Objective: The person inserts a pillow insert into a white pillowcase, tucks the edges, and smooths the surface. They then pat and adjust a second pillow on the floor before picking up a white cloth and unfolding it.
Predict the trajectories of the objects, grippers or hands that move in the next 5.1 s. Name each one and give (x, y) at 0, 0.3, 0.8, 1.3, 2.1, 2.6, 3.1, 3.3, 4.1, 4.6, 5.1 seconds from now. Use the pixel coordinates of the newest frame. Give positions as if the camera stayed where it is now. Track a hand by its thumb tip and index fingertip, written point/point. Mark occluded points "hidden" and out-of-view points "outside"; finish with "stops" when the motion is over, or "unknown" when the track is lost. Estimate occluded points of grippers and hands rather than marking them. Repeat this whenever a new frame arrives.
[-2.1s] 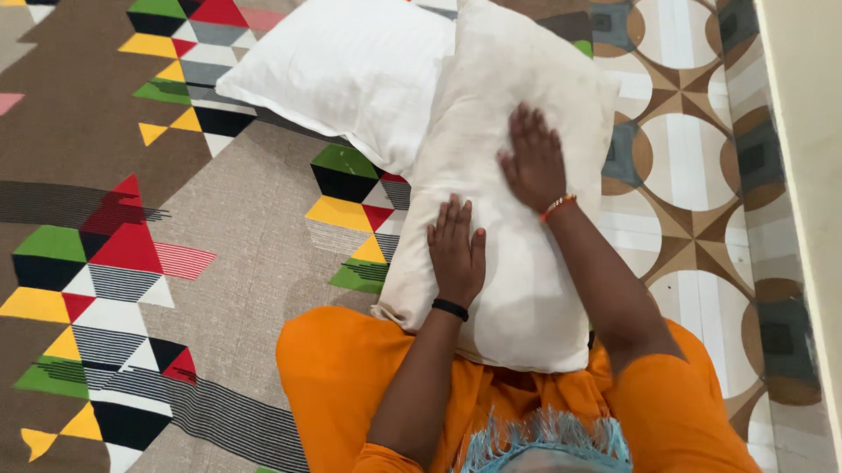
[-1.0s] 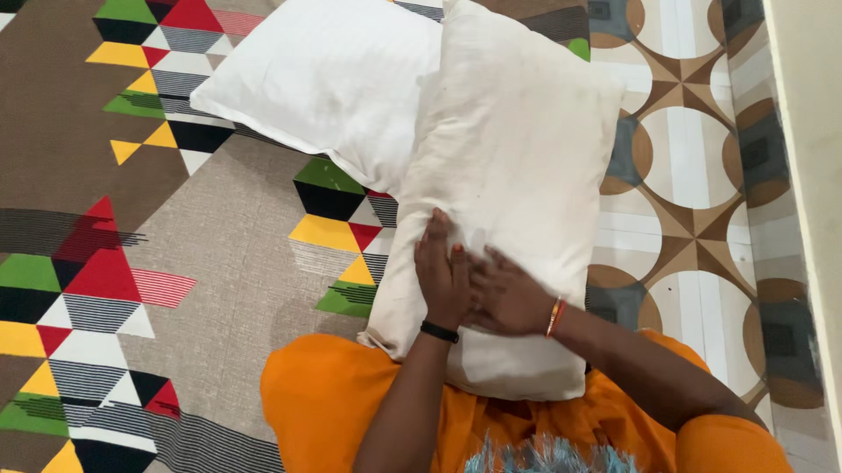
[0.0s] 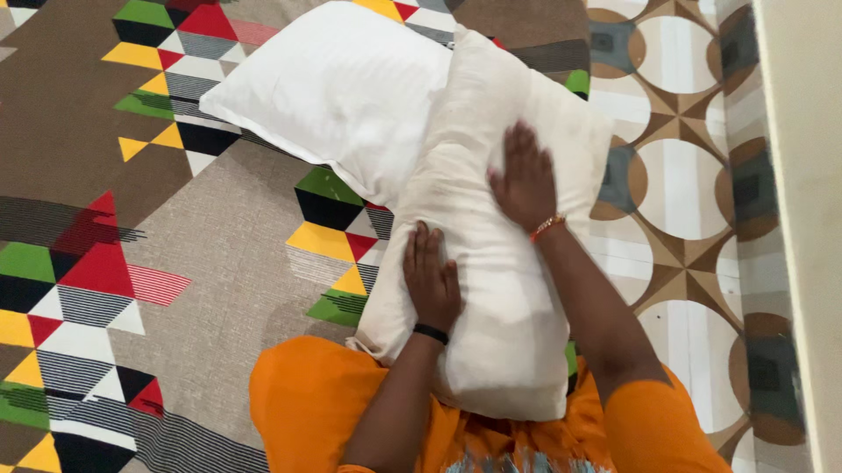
left hand: (451, 259)/(437, 230) (469, 276)/(473, 257) (475, 292)/(470, 261) (475, 295)/(471, 266) (522, 332)/(507, 291) (516, 323)/(509, 287) (508, 321)/(502, 280) (486, 308)/(466, 266) (494, 296)/(475, 262) (493, 299)/(469, 267) (488, 294)/(465, 259)
right hand: (490, 171)/(511, 128) (460, 358)/(460, 306) (502, 207)/(517, 164) (485, 308)/(492, 266) (516, 265)/(520, 230) (550, 188)/(572, 158) (489, 365)/(491, 325) (483, 348)/(481, 311) (558, 129)/(581, 104) (525, 285)/(541, 246) (474, 277)/(466, 236)

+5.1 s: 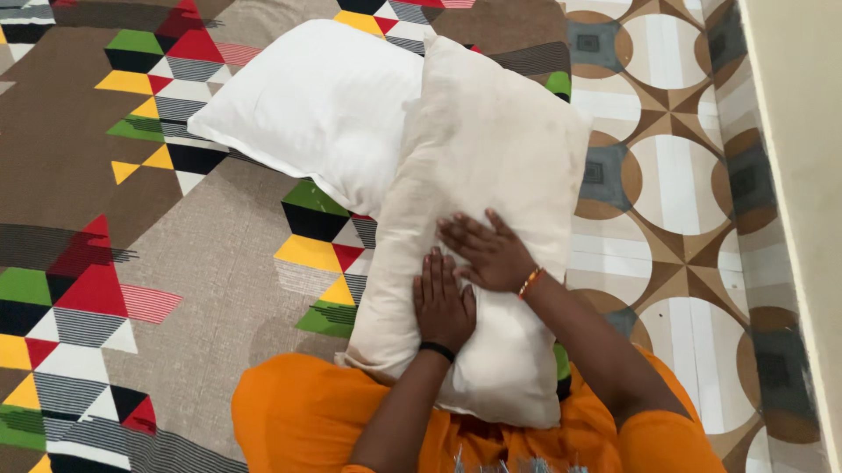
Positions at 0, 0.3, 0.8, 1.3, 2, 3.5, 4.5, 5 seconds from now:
cream pillow without a cover: (474, 234) (474, 234) (466, 229) (467, 198) (504, 313) (505, 305) (498, 295) (503, 279)
left hand: (467, 287)/(444, 254) (465, 287)/(442, 256) (461, 263)/(449, 240) (417, 207)/(390, 204) (486, 283)/(457, 238) (488, 306)/(464, 262) (452, 231)/(419, 195) (460, 270)/(419, 245)
right hand: (450, 269)/(440, 230) (447, 179)/(447, 138) (457, 188)/(476, 148) (521, 210)/(550, 187) (495, 280)/(492, 236) (495, 161)/(517, 139) (513, 216)/(537, 185) (544, 222)/(567, 237)

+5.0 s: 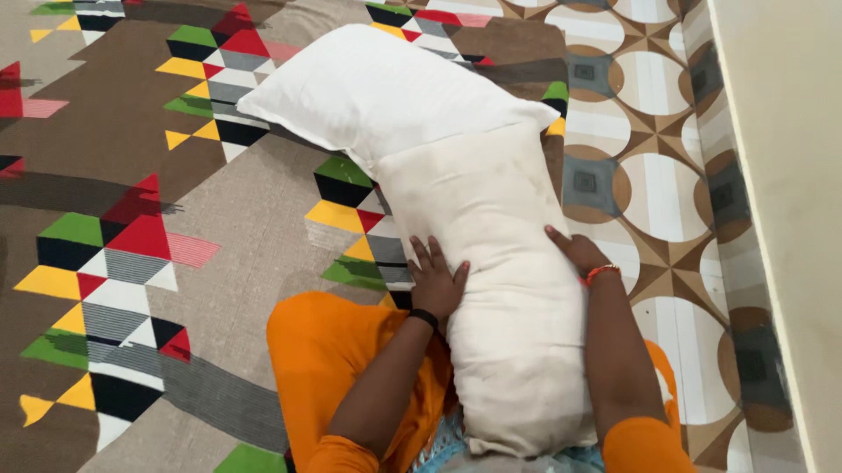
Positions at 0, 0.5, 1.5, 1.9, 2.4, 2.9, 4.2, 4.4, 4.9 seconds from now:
cream pillow without a cover: (507, 276) (551, 236) (442, 177) (446, 206) stops
left hand: (466, 265)/(429, 242) (495, 250)/(464, 212) (332, 232)/(340, 213) (454, 238)/(442, 205) (453, 234)/(431, 201) (455, 258)/(447, 227) (492, 312)/(492, 278) (495, 313)/(495, 279) (500, 313)/(499, 279)
right hand: (545, 228)/(566, 246) (609, 185)/(631, 175) (438, 260)/(445, 243) (443, 261)/(450, 219) (554, 232)/(589, 217) (461, 241)/(479, 199) (543, 230)/(566, 203) (496, 342)/(504, 295) (538, 222)/(560, 202)

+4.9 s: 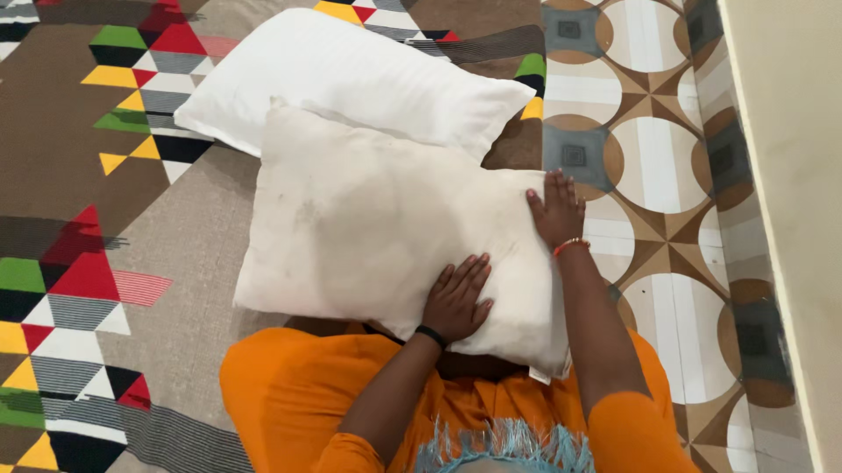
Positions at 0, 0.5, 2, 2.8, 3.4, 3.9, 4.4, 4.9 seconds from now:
left hand: (488, 300)/(485, 265) (464, 295)/(444, 252) (442, 253)/(405, 219) (371, 213)/(334, 186) (474, 266)/(469, 224) (356, 198)/(312, 174) (476, 273)/(458, 222) (343, 217)/(289, 203)
right hand: (526, 195)/(549, 170) (469, 350)/(465, 304) (438, 212)/(445, 168) (470, 265)/(497, 220) (473, 265)/(497, 225) (477, 264)/(498, 223) stops

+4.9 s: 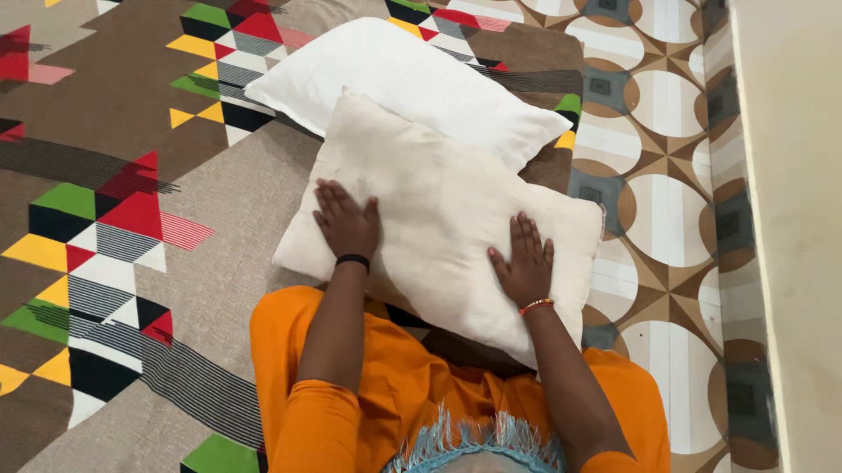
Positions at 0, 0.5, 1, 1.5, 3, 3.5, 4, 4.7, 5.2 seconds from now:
left hand: (377, 197)/(331, 179) (503, 313)/(498, 258) (363, 202)/(316, 199) (513, 304)/(505, 246) (451, 220)/(424, 185) (525, 310)/(526, 264) (420, 194)/(389, 163) (420, 209)/(395, 180) (358, 181)/(321, 187)
right hand: (491, 250)/(515, 218) (492, 250)/(515, 218) (494, 248)/(516, 216) (504, 285)/(519, 249) (474, 209)/(491, 177) (533, 275)/(559, 249) (433, 277)/(444, 231) (417, 213)/(421, 177) (488, 274)/(508, 237)

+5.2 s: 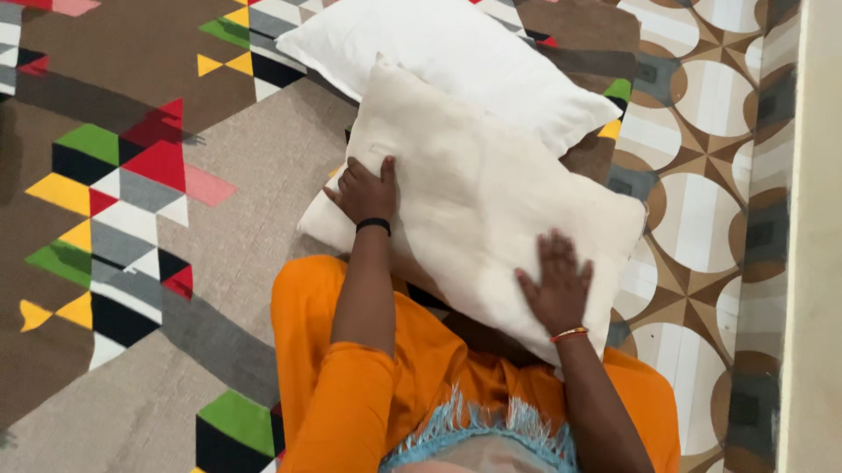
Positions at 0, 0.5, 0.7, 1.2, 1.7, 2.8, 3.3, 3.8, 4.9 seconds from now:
cream pillow without a cover: (474, 213) (488, 213) (499, 206) (501, 95) (491, 134) stops
left hand: (392, 158)/(353, 160) (398, 147)/(373, 166) (400, 133)/(380, 149) (414, 124)/(390, 88) (340, 271)/(330, 237) (331, 298)/(298, 276) (286, 212)/(265, 193) (247, 353)/(202, 334) (215, 380)/(165, 355)
right hand: (517, 271)/(544, 234) (584, 266)/(618, 272) (606, 269)/(617, 271) (601, 157)/(628, 153) (443, 334)/(427, 301) (348, 317)/(322, 287) (296, 221)/(281, 194) (311, 271)/(294, 235) (273, 329)/(231, 311)

